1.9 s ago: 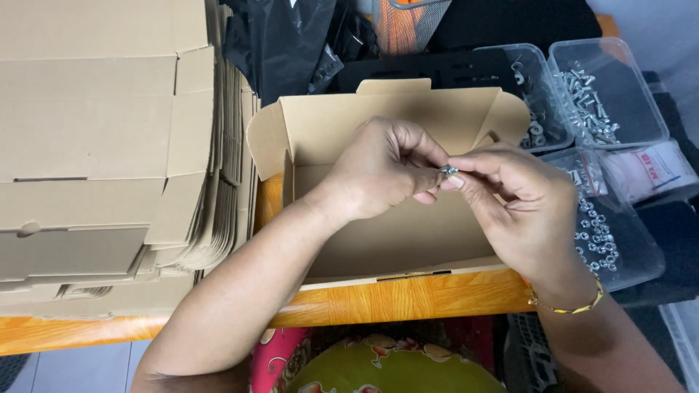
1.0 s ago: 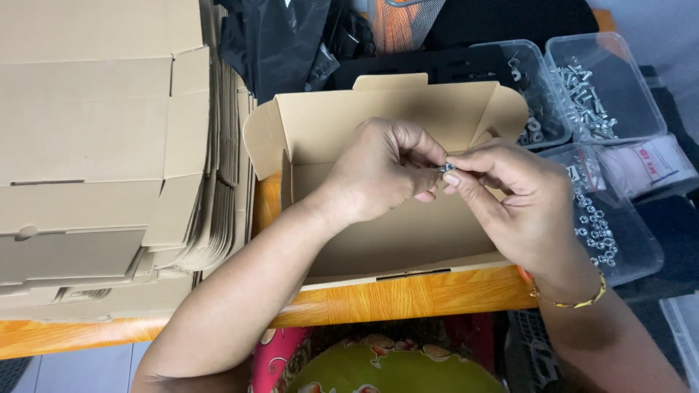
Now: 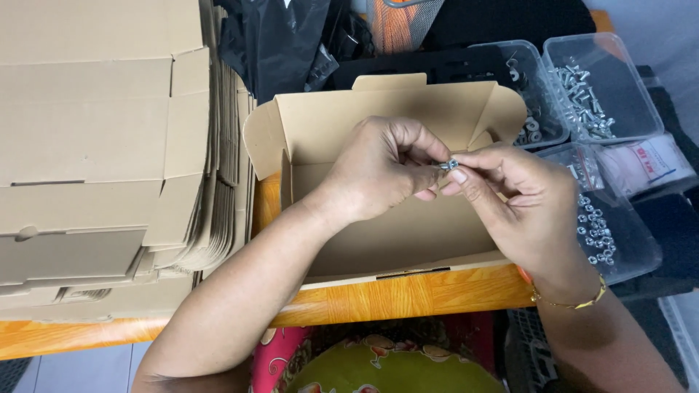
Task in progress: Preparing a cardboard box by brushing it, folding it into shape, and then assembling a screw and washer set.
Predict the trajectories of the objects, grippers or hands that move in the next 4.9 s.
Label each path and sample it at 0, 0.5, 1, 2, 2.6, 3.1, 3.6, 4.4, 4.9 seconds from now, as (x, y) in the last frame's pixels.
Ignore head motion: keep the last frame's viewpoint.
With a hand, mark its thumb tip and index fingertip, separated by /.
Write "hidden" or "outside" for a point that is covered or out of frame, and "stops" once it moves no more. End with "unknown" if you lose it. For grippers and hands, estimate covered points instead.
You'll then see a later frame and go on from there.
metal screw with washer and nut: (448, 165) (451, 167) (448, 164) (449, 167) (441, 169) (444, 166) (448, 172) (449, 175) (449, 183)
left hand: (455, 177)/(446, 164) (452, 181)/(450, 166) (445, 172)/(450, 167) (445, 179)/(451, 172) (439, 174)/(450, 171) (437, 175)/(447, 164) (446, 181)/(452, 168) (440, 183)/(451, 173) (443, 191)/(452, 183)
right hand: (452, 177)/(454, 158) (454, 178)/(462, 167) (455, 179)/(461, 159) (458, 170)/(458, 166) (453, 170)/(443, 161) (445, 176)/(443, 156) (448, 182)/(450, 167) (452, 186)/(456, 173) (452, 192)/(456, 179)

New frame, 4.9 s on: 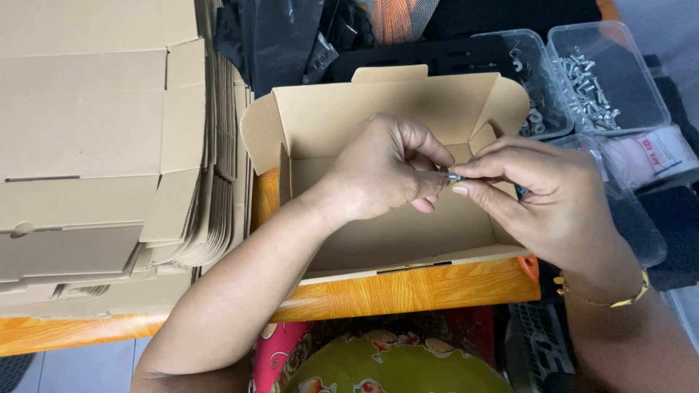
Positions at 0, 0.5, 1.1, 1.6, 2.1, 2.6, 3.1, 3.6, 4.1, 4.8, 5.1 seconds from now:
metal screw with washer and nut: (451, 176) (447, 168) (450, 169) (446, 165) stops
left hand: (445, 184)/(454, 176) (452, 180)/(454, 167) (449, 180)/(456, 168) (441, 178)/(452, 169) (446, 174)/(448, 158) (443, 172)/(448, 155) (445, 171)/(451, 157) (447, 170)/(448, 155) (446, 168)/(445, 154) (446, 172)/(447, 157) (439, 173)/(450, 159)
right hand: (454, 185)/(458, 171) (453, 178)/(466, 178) (461, 173)/(460, 164) (451, 170)/(457, 168) (450, 162)/(463, 175) (451, 166)/(461, 142) (458, 167)/(447, 147) (455, 158)/(476, 178) (450, 166)/(463, 139) (451, 158)/(474, 183) (451, 167)/(448, 153)

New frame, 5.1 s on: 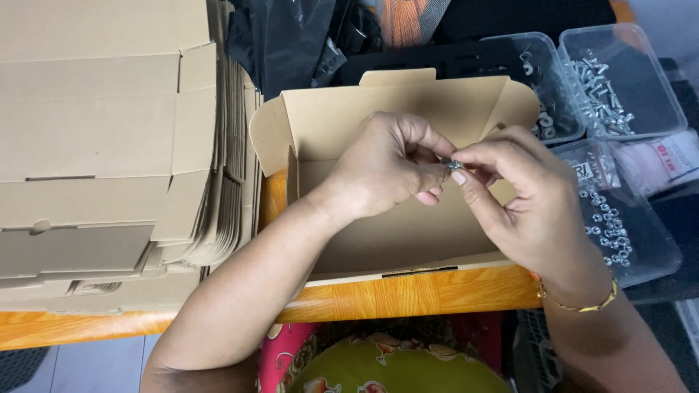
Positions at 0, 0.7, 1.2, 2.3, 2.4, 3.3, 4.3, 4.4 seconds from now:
right hand: (458, 171)/(456, 157) (455, 174)/(468, 148) (459, 172)/(460, 159) (464, 166)/(482, 183) (455, 177)/(467, 149) (462, 170)/(459, 162) (454, 176)/(468, 159) (461, 175)/(462, 152)

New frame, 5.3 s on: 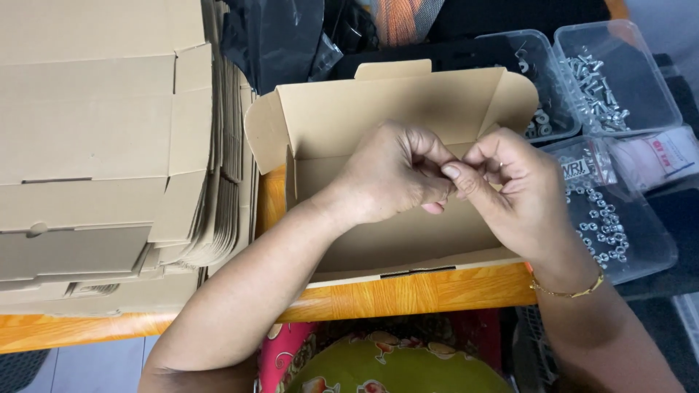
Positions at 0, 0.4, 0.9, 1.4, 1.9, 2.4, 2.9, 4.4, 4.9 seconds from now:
left hand: (452, 188)/(459, 183) (448, 184)/(459, 174) (450, 180)/(457, 171) (443, 179)/(454, 174) (446, 178)/(451, 171) (443, 183)/(451, 172) (446, 177)/(449, 168) (456, 187)/(449, 169) (440, 181)/(444, 163)
right hand: (450, 168)/(470, 174) (456, 171)/(459, 165) (456, 167)/(463, 167) (453, 161)/(461, 161) (453, 166)/(456, 160) (451, 164)/(452, 160) (451, 163)/(463, 173) (454, 172)/(453, 169) (457, 166)/(459, 170)

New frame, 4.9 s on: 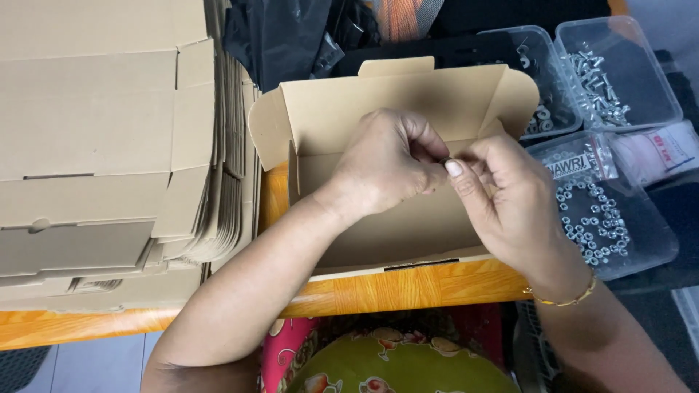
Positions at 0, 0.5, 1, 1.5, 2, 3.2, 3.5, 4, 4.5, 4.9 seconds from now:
metal screw with washer and nut: (444, 164) (447, 168) (451, 169) (472, 151) (476, 143) (474, 148) stops
left hand: (443, 175)/(447, 157) (448, 177)/(452, 175) (438, 179)/(446, 170) (448, 156)/(468, 147) (462, 151)/(466, 138) (458, 155)/(465, 140) stops
right hand: (460, 160)/(462, 164) (453, 167)/(462, 166) (454, 177)/(463, 172) (483, 150)/(473, 169) (475, 150)/(480, 146) (475, 160)/(485, 138) (471, 157)/(480, 154) (474, 153)/(483, 164) (473, 155)/(481, 151) (473, 153)/(480, 168)

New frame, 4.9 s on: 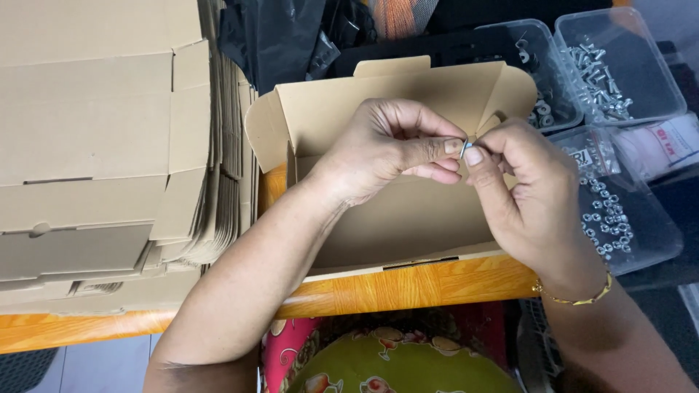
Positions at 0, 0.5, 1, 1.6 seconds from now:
right hand: (470, 150)/(477, 165) (469, 149)/(478, 160) (461, 150)/(470, 144) (462, 153)/(468, 145)

